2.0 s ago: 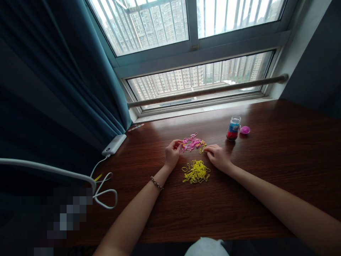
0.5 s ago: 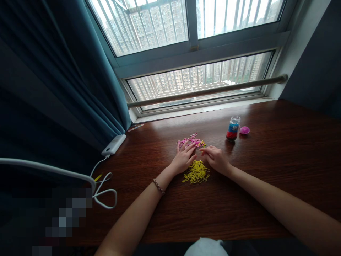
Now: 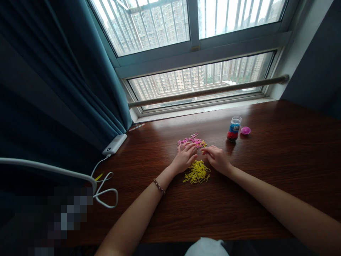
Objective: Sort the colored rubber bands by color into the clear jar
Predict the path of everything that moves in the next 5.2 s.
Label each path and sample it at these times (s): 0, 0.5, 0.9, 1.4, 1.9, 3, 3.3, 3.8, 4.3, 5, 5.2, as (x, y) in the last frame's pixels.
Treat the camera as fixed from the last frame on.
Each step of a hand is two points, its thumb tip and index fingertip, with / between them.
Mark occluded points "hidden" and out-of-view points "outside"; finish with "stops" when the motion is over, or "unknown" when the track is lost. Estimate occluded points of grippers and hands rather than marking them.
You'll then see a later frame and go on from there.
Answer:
left hand: (197, 156)/(199, 147) (188, 149)/(188, 150) (191, 152)/(187, 162) (188, 148)/(185, 163) (188, 148)/(187, 161) (188, 148)/(188, 161) (191, 149)/(190, 154) (203, 148)/(206, 144) (202, 148)/(206, 144) (188, 138)/(189, 137) (188, 138)/(189, 138)
right hand: (207, 154)/(200, 151) (208, 152)/(202, 150) (208, 151)/(201, 146) (201, 156)/(198, 147) (205, 153)/(198, 149) (204, 153)/(198, 152) (209, 146)/(204, 147) (207, 150)/(205, 151) stops

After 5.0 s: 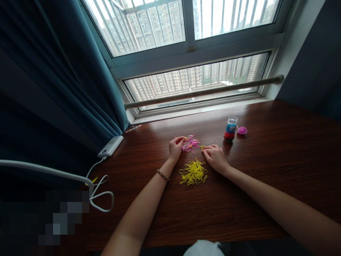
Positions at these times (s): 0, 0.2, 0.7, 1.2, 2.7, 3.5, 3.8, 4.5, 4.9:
left hand: (185, 139)/(186, 138) (185, 139)/(186, 139) (174, 146)/(174, 147) (173, 151)/(172, 156) (191, 159)/(194, 148) (179, 150)/(180, 147) (180, 151)/(181, 148) (184, 154)/(188, 154) (183, 153)/(188, 155)

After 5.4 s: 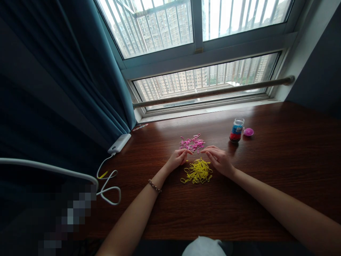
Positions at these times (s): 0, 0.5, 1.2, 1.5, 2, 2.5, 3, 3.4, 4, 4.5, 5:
left hand: (188, 151)/(193, 154) (187, 151)/(192, 155) (196, 177)/(198, 169) (196, 168)/(198, 165) (194, 162)/(194, 162) (191, 164)/(191, 163) (190, 165)/(190, 161) (193, 166)/(194, 165) (197, 179)/(199, 165) (192, 164)/(191, 161) (183, 156)/(180, 151)
right hand: (208, 153)/(201, 153) (208, 151)/(204, 153) (201, 171)/(196, 168) (203, 164)/(199, 163) (206, 158)/(202, 158) (205, 159)/(202, 158) (206, 160)/(204, 158) (207, 163)/(203, 161) (207, 161)/(202, 159) (205, 163)/(206, 163) (205, 154)/(204, 153)

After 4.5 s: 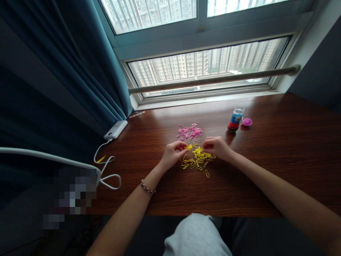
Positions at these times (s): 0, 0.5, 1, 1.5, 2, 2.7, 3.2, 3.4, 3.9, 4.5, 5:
left hand: (189, 151)/(188, 148) (180, 144)/(178, 138) (188, 140)/(187, 134) (182, 130)/(183, 127) (188, 136)/(190, 131) (183, 132)/(188, 129) (190, 136)/(193, 134) (188, 133)/(190, 133) (190, 136)/(191, 136) (192, 133)/(191, 132) (200, 144)/(201, 146)
right hand: (202, 150)/(203, 150) (203, 142)/(201, 141) (194, 140)/(195, 139) (193, 132)/(192, 128) (196, 129)/(193, 128) (196, 133)/(195, 133) (202, 127)/(200, 125) stops

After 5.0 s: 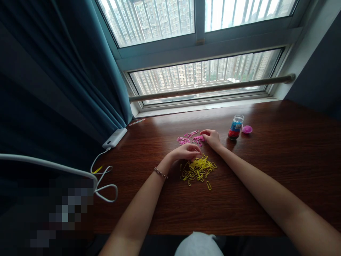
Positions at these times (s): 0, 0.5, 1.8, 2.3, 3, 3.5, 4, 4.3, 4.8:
left hand: (201, 153)/(202, 155) (181, 140)/(182, 137) (186, 140)/(187, 135) (173, 135)/(176, 136) (180, 135)/(183, 138) (182, 136)/(186, 136) (185, 138)/(186, 141) stops
right hand: (203, 134)/(200, 134) (198, 139)/(196, 139) (194, 140)/(190, 139) (198, 134)/(195, 137) (200, 132)/(194, 140) (201, 130)/(195, 135) (195, 135)/(191, 140) (197, 133)/(192, 140) (199, 131)/(196, 140)

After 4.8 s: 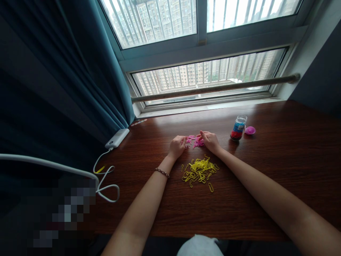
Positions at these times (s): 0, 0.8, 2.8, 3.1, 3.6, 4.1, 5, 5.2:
clear jar with blue and red label: (239, 128) (239, 128) (239, 128) (239, 128) (239, 128) (238, 129) (219, 150) (218, 151)
left hand: (187, 138)/(188, 141) (179, 135)/(182, 138) (186, 166)/(192, 169) (187, 165)/(190, 157) (187, 165)/(190, 158) (188, 171)/(186, 164) (190, 168)/(190, 163) (190, 167)/(189, 168)
right hand: (201, 132)/(198, 141) (212, 126)/(203, 134) (212, 177)/(205, 178) (211, 168)/(206, 158) (217, 161)/(211, 157) (233, 136)/(239, 126) (224, 157)/(218, 146) (224, 159)/(217, 148)

